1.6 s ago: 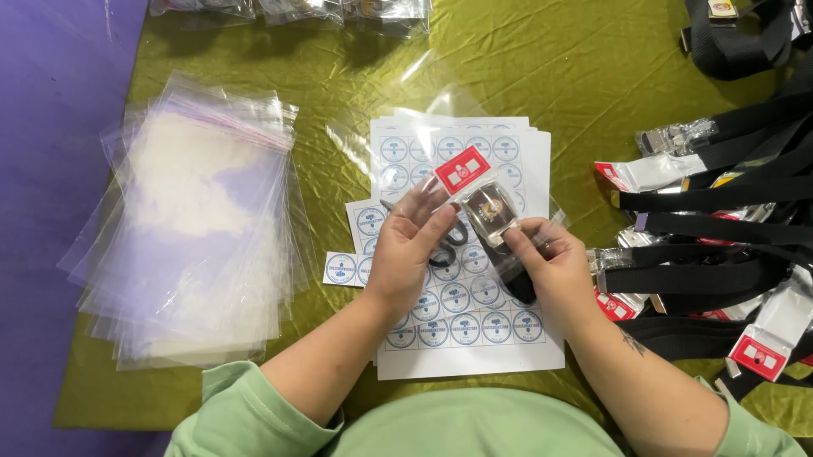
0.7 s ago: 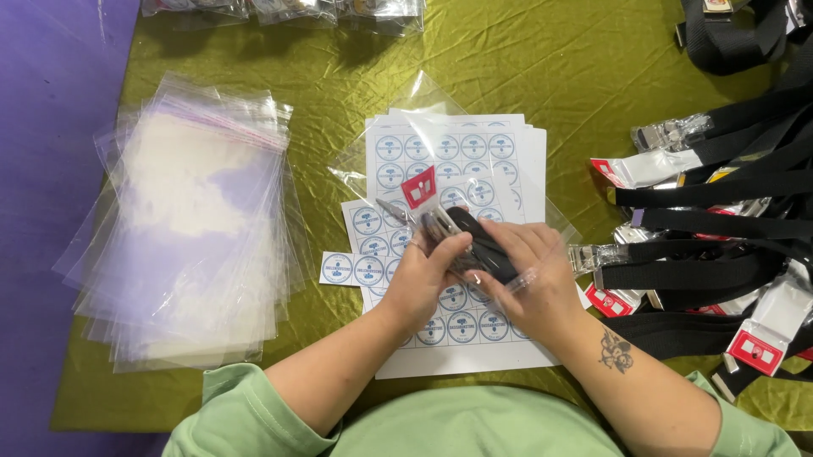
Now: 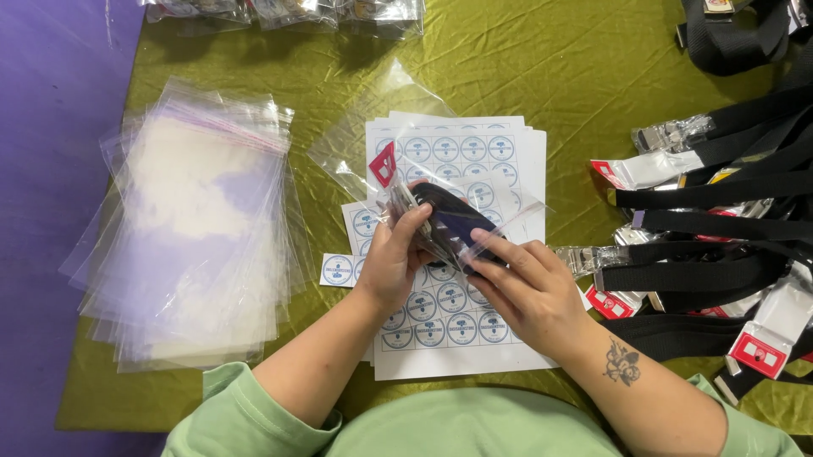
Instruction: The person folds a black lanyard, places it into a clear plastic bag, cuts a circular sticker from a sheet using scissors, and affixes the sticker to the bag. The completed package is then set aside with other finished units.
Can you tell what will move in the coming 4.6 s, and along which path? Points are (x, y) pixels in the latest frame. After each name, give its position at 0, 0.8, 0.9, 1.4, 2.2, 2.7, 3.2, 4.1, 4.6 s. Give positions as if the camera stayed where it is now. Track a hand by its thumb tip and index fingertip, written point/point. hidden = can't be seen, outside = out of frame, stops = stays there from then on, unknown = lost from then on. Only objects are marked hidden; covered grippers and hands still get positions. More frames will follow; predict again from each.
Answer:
coiled black belt with metal buckle and red tag: (446, 222) (464, 219) (460, 220) (471, 207) (471, 209) (468, 212) (476, 210) (468, 199) (473, 203)
clear plastic bag: (423, 171) (452, 206) (455, 209) (472, 212) (494, 228) (498, 232) (500, 229) stops
left hand: (427, 202)/(435, 188) (396, 190)/(438, 184) (403, 193)/(435, 179) (433, 209)/(441, 184) (448, 225)/(451, 203) (458, 238)/(457, 214) (459, 237)/(456, 209) (478, 263)/(477, 218) (459, 238)/(469, 219)
right hand: (472, 269)/(469, 263) (481, 266)/(476, 256) (478, 271)/(477, 252) (488, 251)/(482, 246) (492, 255)/(485, 239) (474, 264)/(481, 246) (487, 259)/(491, 233) (490, 262)/(517, 214) (486, 261)/(488, 241)

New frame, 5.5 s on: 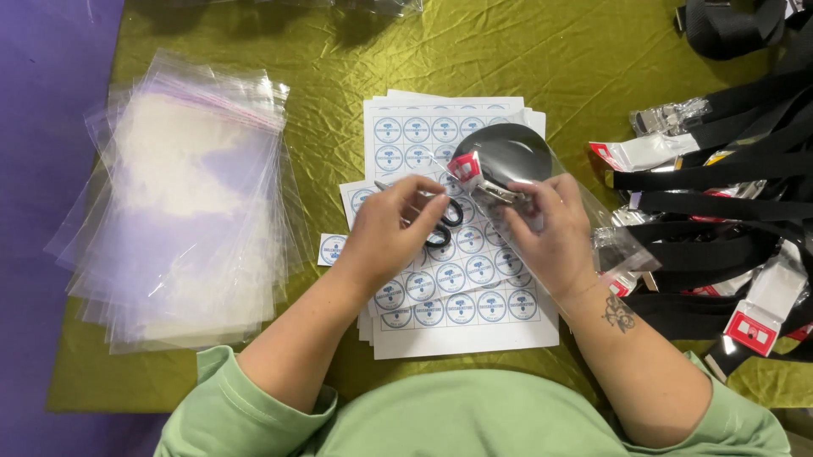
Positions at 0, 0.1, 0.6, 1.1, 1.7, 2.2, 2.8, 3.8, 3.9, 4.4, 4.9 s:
coiled black belt with metal buckle and red tag: (502, 163) (486, 135) (465, 105) stops
clear plastic bag: (533, 206) (515, 167) (501, 135) stops
black-handled scissors: (431, 217) (431, 217) (431, 217) (463, 232) (515, 210) (544, 210) (470, 259) (468, 257) stops
strip of round blue stickers: (338, 250) (338, 250) (338, 250) (373, 258) (401, 182) (448, 206) (406, 177) (426, 200) stops
single round blue sticker: hidden hidden hidden hidden (439, 204) (491, 227) (461, 181) (481, 205) (481, 206) (484, 207) (479, 202)
left hand: (447, 201)/(445, 196) (427, 188)/(420, 173) (350, 220)/(344, 210) (378, 263)/(375, 242) (404, 167)/(404, 171) (471, 218)/(467, 230) (427, 202)/(423, 191) (452, 229)/(445, 207) (455, 230)/(446, 208) (454, 233)/(447, 210) (450, 225)/(443, 205)
right hand: (505, 211)/(517, 192) (510, 210)/(522, 171) (550, 236)/(533, 235) (472, 248)/(485, 236) (488, 242)/(492, 219) (499, 226)/(515, 217) (467, 299)/(454, 274) (460, 286)/(448, 275) (461, 285)/(448, 274) (459, 284)/(447, 274) (455, 281)/(450, 277)

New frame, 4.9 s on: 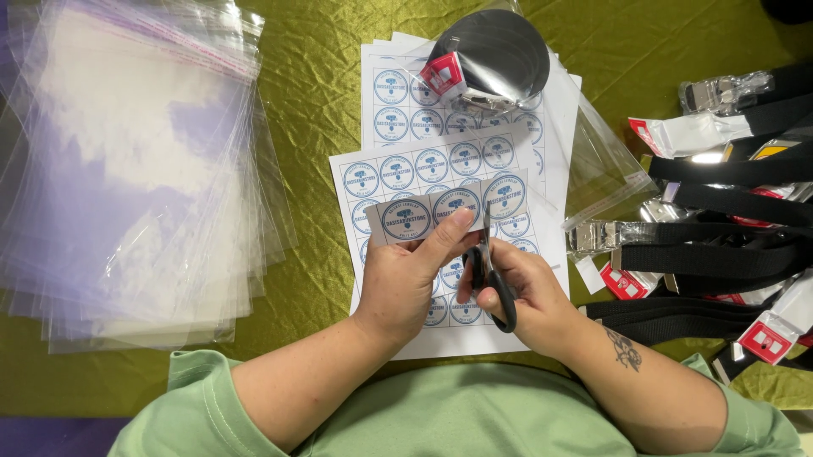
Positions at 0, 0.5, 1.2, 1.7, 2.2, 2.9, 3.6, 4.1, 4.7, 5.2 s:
black-handled scissors: (489, 265) (486, 259) (487, 257) (490, 258) (489, 255) (497, 229) (463, 255) stops
strip of round blue stickers: (450, 209) (449, 208) (449, 208) (453, 214) (449, 214) (377, 162) (465, 212) hidden hidden hidden
single round blue sticker: (506, 196) (504, 193) (504, 192) (511, 203) (513, 204) (436, 151) (520, 236) (618, 233) (545, 140) (483, 97)
left hand: (470, 224)/(459, 192) (473, 220)/(458, 183) (473, 222)/(457, 185) (472, 220)/(454, 193) (470, 220)/(452, 192) (405, 163)/(408, 155) (500, 223)/(485, 218) (455, 209)/(420, 134) (469, 219)/(476, 164) (491, 228)/(483, 175)
right hand: (474, 296)/(462, 279) (467, 284)/(465, 280) (466, 281)/(469, 283) (474, 278)/(473, 276) (471, 273)/(473, 276) (491, 252)/(503, 233) (528, 240)/(551, 204) (638, 237)/(634, 225) (561, 145)/(556, 135) (501, 102)/(494, 92)

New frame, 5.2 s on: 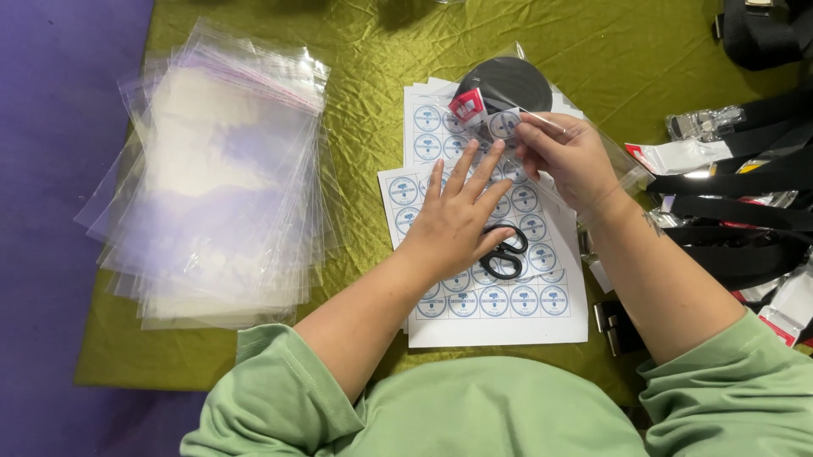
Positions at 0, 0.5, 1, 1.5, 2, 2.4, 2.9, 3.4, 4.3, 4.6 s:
coiled black belt with metal buckle and red tag: (503, 94) (503, 94) (499, 100) (498, 102) (498, 102) (500, 102) (500, 106) (500, 167) (475, 236) (476, 243)
clear plastic bag: (533, 127) (533, 132) (530, 133) (529, 135) (527, 134) (532, 133) (538, 124) (568, 133) (503, 191) (493, 198)
single round blue sticker: (504, 124) (489, 126) (481, 133) (476, 136) (468, 131) (467, 127) (469, 129) (538, 211) hidden hidden
left hand: (516, 228)/(508, 185) (508, 209)/(492, 153) (511, 210)/(499, 165) (509, 211)/(499, 168) (509, 213)/(500, 170) (502, 205)/(491, 161) (462, 163)/(450, 124) (425, 137)/(421, 106) (461, 166)/(458, 177) (462, 190)/(458, 186)
right hand: (520, 128)/(513, 121) (503, 133)/(497, 120) (496, 131)/(503, 131) (493, 143)/(494, 136) (485, 138)/(496, 126) (542, 153)/(535, 128) (648, 145)/(615, 126) (667, 51)/(598, 77) (536, 197)/(529, 200) (527, 208)/(525, 206)

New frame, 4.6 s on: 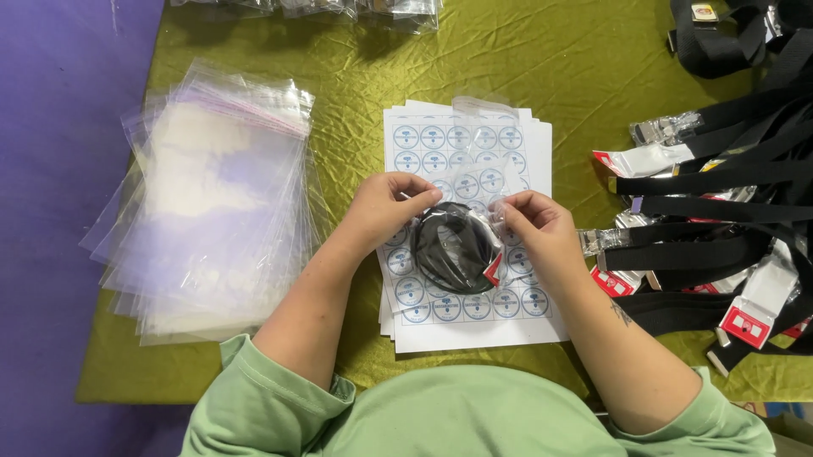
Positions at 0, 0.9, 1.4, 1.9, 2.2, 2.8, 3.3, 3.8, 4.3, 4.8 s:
coiled black belt with metal buckle and red tag: (456, 248) (456, 252) (450, 236) (465, 213) (471, 212) (464, 216) (464, 226) (468, 241) (459, 235) (477, 206)
clear plastic bag: (467, 203) (471, 200) (474, 181) (479, 194) (489, 183) (489, 177) (489, 178) (488, 196) (470, 190) (497, 152)
left hand: (436, 196)/(434, 193) (438, 172)/(434, 170) (407, 147)/(411, 152) (407, 149)/(417, 138) (435, 162)/(430, 156) (439, 160)/(445, 158) (434, 164)/(444, 173) (444, 174)/(468, 196) (413, 163)/(456, 188) (433, 164)/(441, 166)
right hand: (499, 210)/(497, 208) (501, 216)/(504, 217) (532, 203)/(533, 208) (565, 194)/(563, 196) (571, 190)/(570, 192) (563, 192)/(562, 193) (557, 193)/(559, 197) (574, 195)/(554, 207) (529, 209)/(541, 181) (559, 189)/(560, 189)

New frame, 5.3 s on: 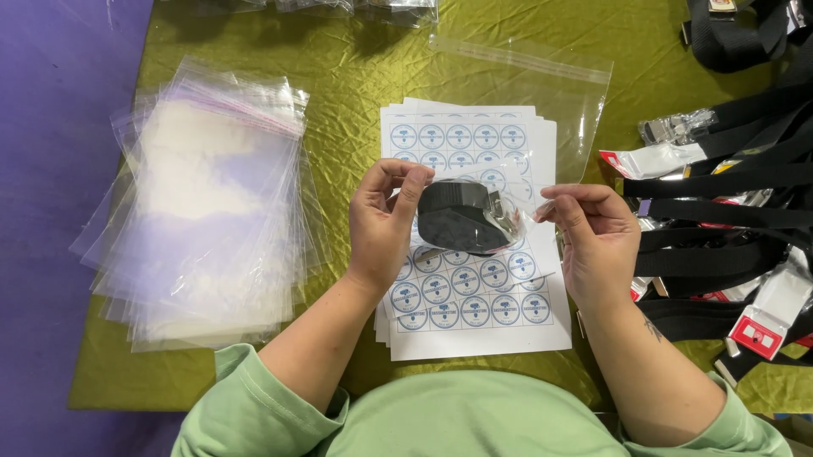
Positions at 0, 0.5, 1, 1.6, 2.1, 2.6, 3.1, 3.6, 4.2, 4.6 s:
coiled black belt with metal buckle and red tag: (469, 217) (461, 224) (463, 226) (485, 206) (459, 198) (491, 204) (490, 207) (487, 190) (480, 190) (483, 198)
clear plastic bag: (493, 159) (478, 201) (473, 218) (488, 197) (470, 194) (489, 198) stops
left hand: (420, 169)/(424, 178) (413, 163)/(409, 184) (419, 169)/(415, 187) (393, 165)/(457, 168) (442, 177)/(444, 155) (460, 186)/(456, 187) (463, 195)/(446, 176) (452, 186)/(445, 183) (443, 180)/(443, 172) (451, 185)/(450, 167)
right hand: (564, 197)/(563, 190) (556, 203)/(571, 181) (556, 201)/(545, 198) (582, 193)/(572, 192) (564, 190)/(537, 189) (512, 207)/(504, 198) (510, 210)/(501, 198) (544, 193)/(510, 188) (543, 197)/(509, 194) (514, 210)/(506, 194)

